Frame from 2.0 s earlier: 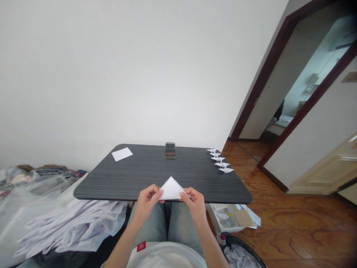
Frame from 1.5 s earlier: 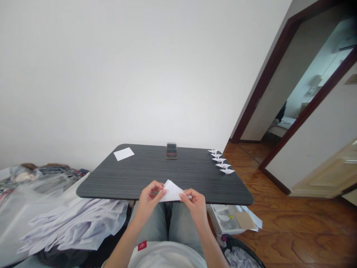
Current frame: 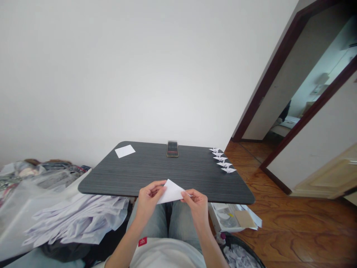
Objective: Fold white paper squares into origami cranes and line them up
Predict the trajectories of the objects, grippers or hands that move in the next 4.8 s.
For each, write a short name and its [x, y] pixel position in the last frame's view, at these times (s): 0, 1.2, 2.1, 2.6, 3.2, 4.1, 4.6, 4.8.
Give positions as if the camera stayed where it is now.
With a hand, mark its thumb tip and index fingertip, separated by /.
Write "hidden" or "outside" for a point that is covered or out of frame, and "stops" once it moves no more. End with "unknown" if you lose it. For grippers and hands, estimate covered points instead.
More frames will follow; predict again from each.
left hand: [167, 188]/[167, 183] [164, 187]/[163, 181] stops
right hand: [182, 192]/[181, 196] [186, 189]/[184, 194] [187, 187]/[183, 191] [185, 188]/[181, 192] [191, 186]/[182, 189] [188, 186]/[185, 195] [191, 184]/[186, 192] [190, 185]/[186, 191]

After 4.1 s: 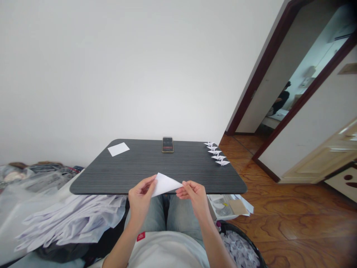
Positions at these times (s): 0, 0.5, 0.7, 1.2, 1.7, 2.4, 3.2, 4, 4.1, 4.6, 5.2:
right hand: [182, 181]/[180, 189] [186, 179]/[181, 186] [184, 180]/[181, 185] [184, 180]/[180, 185] [181, 182]/[178, 187] [179, 183]/[178, 189] [185, 180]/[180, 184] [184, 181]/[179, 184] [181, 182]/[179, 187] [176, 187]/[175, 193] [176, 185]/[174, 192]

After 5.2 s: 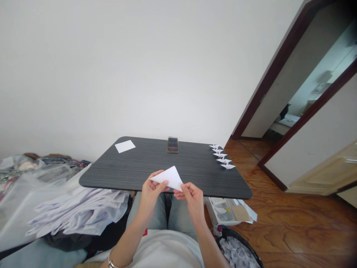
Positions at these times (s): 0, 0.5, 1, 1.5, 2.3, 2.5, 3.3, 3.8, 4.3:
white paper folded into a triangle: [170, 178] [169, 183] [179, 179] [185, 191] [180, 193] stops
left hand: [168, 181]/[163, 172] [166, 180]/[165, 173] [177, 191]/[175, 184] [180, 195]/[179, 196] [180, 192]/[178, 195] stops
right hand: [182, 184]/[180, 191] [174, 190]/[176, 196] [185, 183]/[186, 190] [191, 181]/[191, 173] [185, 183]/[184, 185] [185, 184]/[185, 179] [190, 181]/[185, 183] stops

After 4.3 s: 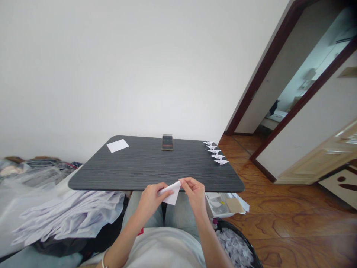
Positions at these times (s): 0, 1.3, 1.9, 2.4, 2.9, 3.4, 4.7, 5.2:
white paper folded into a triangle: [172, 193] [173, 194] [172, 195] [173, 195] [174, 195] [166, 182] [171, 187] [171, 182]
left hand: [172, 191]/[170, 194] [173, 193]/[170, 196] [173, 193]/[170, 197] [173, 193]/[170, 197] [174, 194]/[170, 199] [167, 183]/[164, 188] [157, 175]/[159, 174] [158, 177]/[156, 168]
right hand: [181, 180]/[179, 182] [184, 178]/[181, 181] [184, 180]/[179, 182] [186, 178]/[181, 181] [186, 177]/[181, 181] [171, 186]/[171, 193] [175, 183]/[175, 184] [172, 186]/[170, 181]

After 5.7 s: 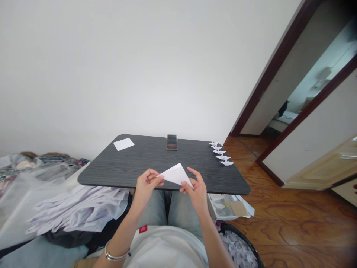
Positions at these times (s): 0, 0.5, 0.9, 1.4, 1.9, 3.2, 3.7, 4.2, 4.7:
left hand: [164, 177]/[159, 177] [163, 176]/[159, 177] [163, 175]/[158, 179] [157, 172]/[158, 168] [163, 176]/[162, 177] [177, 196]/[179, 179] stops
right hand: [182, 181]/[188, 170] [192, 176]/[190, 177] [191, 176]/[191, 179] [193, 175]/[193, 174] [183, 178]/[184, 182] [195, 177]/[190, 173] [188, 192]/[181, 180] stops

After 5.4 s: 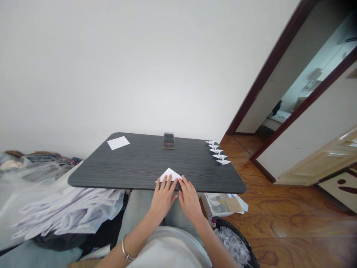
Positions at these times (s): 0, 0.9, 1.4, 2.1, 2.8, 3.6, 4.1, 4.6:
right hand: [182, 192]/[178, 179] [187, 188]/[184, 178] [186, 188]/[183, 179] [186, 187]/[183, 177] [180, 189]/[176, 180] [176, 190]/[174, 180] [175, 190]/[178, 179] [172, 194]/[172, 180]

